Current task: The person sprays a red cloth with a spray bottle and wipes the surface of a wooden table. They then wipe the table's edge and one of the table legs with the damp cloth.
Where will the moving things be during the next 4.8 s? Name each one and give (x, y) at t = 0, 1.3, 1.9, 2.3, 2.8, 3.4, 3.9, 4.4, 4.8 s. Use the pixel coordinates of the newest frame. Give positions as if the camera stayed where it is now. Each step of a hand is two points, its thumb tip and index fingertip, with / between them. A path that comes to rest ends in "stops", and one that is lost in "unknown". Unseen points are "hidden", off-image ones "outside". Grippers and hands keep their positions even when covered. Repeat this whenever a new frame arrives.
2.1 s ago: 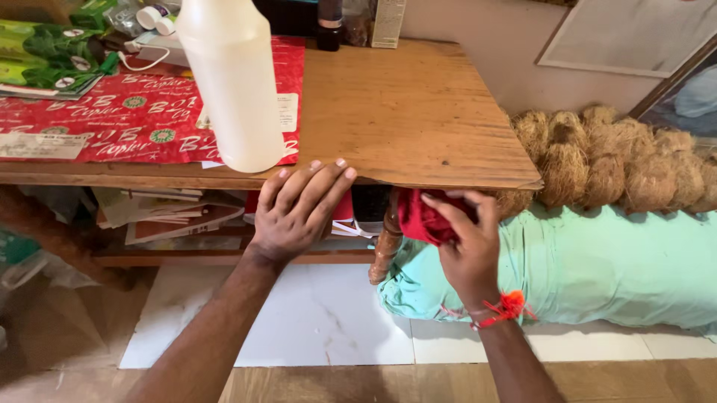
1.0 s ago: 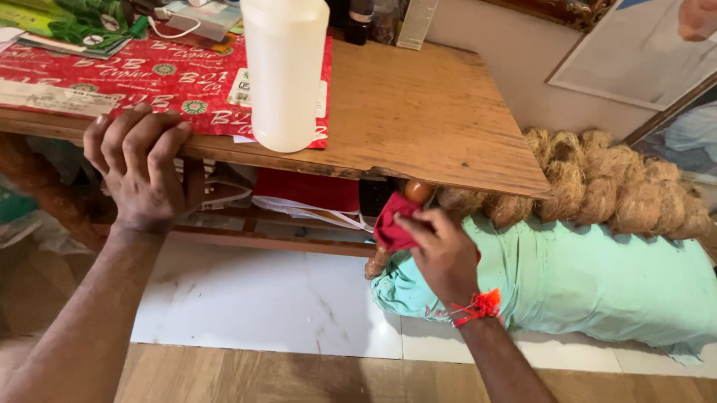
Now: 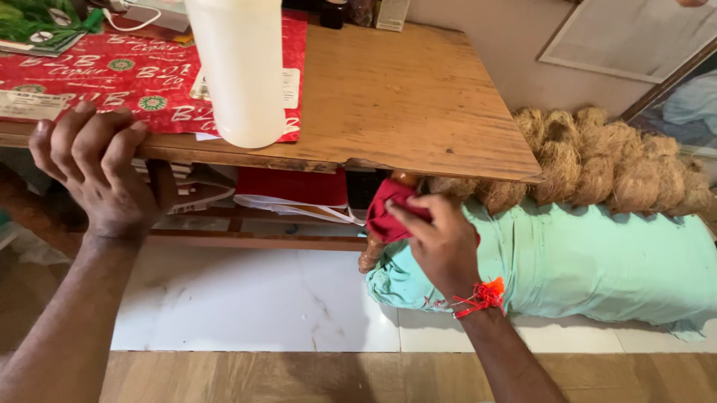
red cloth: (393, 212) (394, 221) (398, 209) (404, 208) (399, 210) (400, 219) (408, 222) (399, 230) (402, 222)
left hand: (150, 149)/(139, 130) (238, 182)/(245, 148) (250, 180)/(241, 149) (250, 183)/(236, 149) (250, 183)/(230, 149) stops
right hand: (416, 228)/(391, 204) (412, 235)/(388, 209) (420, 228)/(398, 202) (426, 227)/(409, 196) (422, 231)/(400, 198) (422, 240)/(411, 209) (411, 235)/(428, 203) (406, 230)/(423, 200) (420, 201)/(432, 187)

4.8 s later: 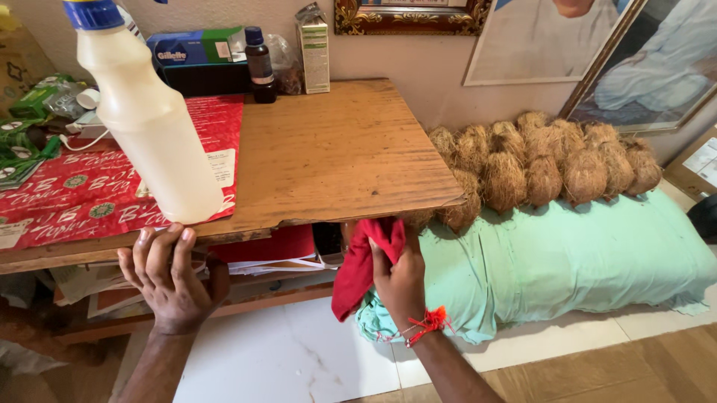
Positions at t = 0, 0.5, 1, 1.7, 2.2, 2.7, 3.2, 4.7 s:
red cloth: (362, 263) (357, 264) (361, 262) (361, 270) (364, 268) (363, 268) (358, 270) (357, 278)
right hand: (373, 241)/(382, 226) (370, 238)/(376, 229) (375, 239)/(378, 229) (379, 243)/(385, 229) (380, 238)/(384, 224) (383, 236)/(388, 223) (384, 233)/(385, 224) (362, 261)/(377, 247)

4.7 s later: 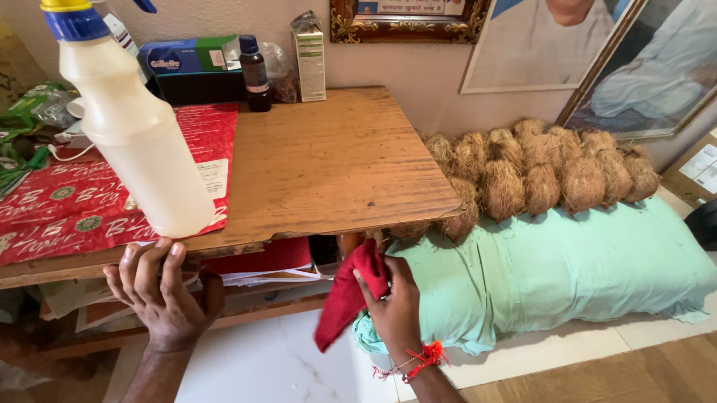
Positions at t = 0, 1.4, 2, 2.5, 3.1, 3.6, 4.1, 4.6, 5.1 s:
red cloth: (352, 289) (338, 274) (348, 269) (351, 269) (336, 263) (328, 261) (342, 267) (360, 281) (367, 287)
left hand: (204, 272)/(178, 246) (218, 274)/(188, 251) (335, 275)/(327, 261) (337, 268)/(328, 268) (323, 253)/(323, 239) (317, 242)/(326, 239) (337, 262)/(324, 250) (339, 277)/(327, 274) (344, 292)/(333, 286)
right hand: (357, 272)/(372, 257) (359, 287)/(349, 263) (353, 285)/(345, 272) (364, 287)/(357, 268) (337, 289)/(335, 259) (326, 290)/(323, 260) (353, 291)/(352, 270) (377, 293)/(403, 279) (368, 281)/(378, 268)

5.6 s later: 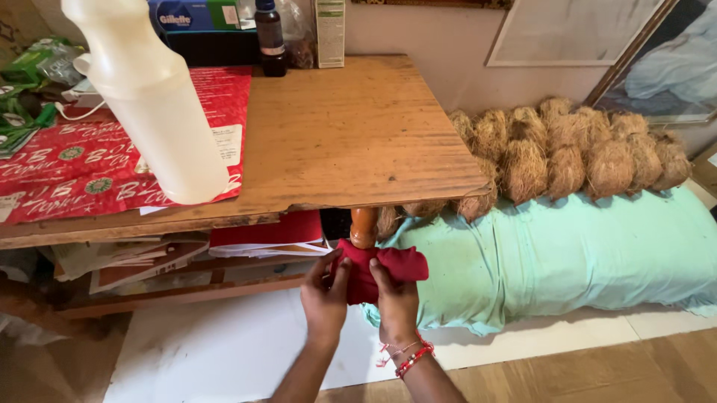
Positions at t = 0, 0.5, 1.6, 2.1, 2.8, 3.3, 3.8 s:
left hand: (346, 263)/(343, 252) (337, 244)/(338, 239) (345, 270)/(337, 257) (344, 256)/(341, 249) (335, 242)/(339, 236) (332, 261)/(330, 245) (345, 253)/(344, 245)
right hand: (377, 264)/(384, 254) (364, 256)/(372, 244) (368, 279)/(377, 265) (364, 260)/(371, 251) (353, 260)/(362, 251) (357, 271)/(369, 257) (364, 263)/(377, 250)

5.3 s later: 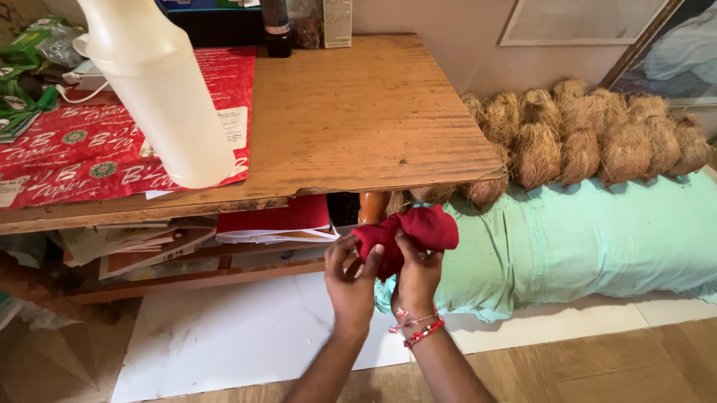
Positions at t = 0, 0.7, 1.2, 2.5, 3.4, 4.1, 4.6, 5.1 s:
red cloth: (403, 236) (415, 219) (413, 221) (406, 217) (376, 227) (382, 248) (381, 249) (386, 256)
left hand: (376, 249)/(363, 240) (396, 252)/(388, 239) (388, 248)/(385, 239) (393, 236)/(381, 242) (347, 206)/(353, 208) (354, 247)/(348, 241) (352, 252)/(347, 251) (361, 256)/(348, 251)
right hand: (400, 234)/(416, 225) (409, 228)/(409, 218) (410, 228)/(412, 216) (412, 214)/(406, 207) (358, 233)/(368, 240) (384, 255)/(386, 248) (379, 253)/(385, 247) (387, 252)/(390, 246)

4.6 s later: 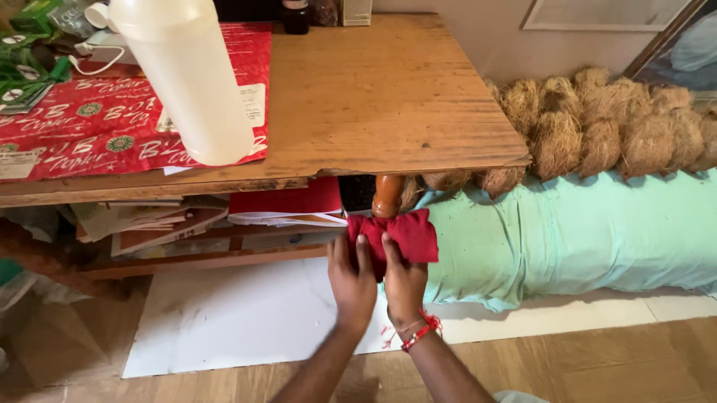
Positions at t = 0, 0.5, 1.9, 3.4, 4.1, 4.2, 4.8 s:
red cloth: (392, 237) (397, 244) (402, 243) (394, 242) (403, 244) (408, 245) (416, 240)
left hand: (363, 239)/(358, 238) (372, 243)/(359, 238) (374, 240)/(365, 241) (367, 243)/(367, 244) (373, 246)/(371, 242) stops
right hand: (390, 241)/(396, 235) (397, 241)/(400, 235) (394, 243)/(400, 237) (388, 238)/(403, 229) (398, 241)/(411, 233) (402, 242)/(410, 233) (404, 241)/(417, 227)

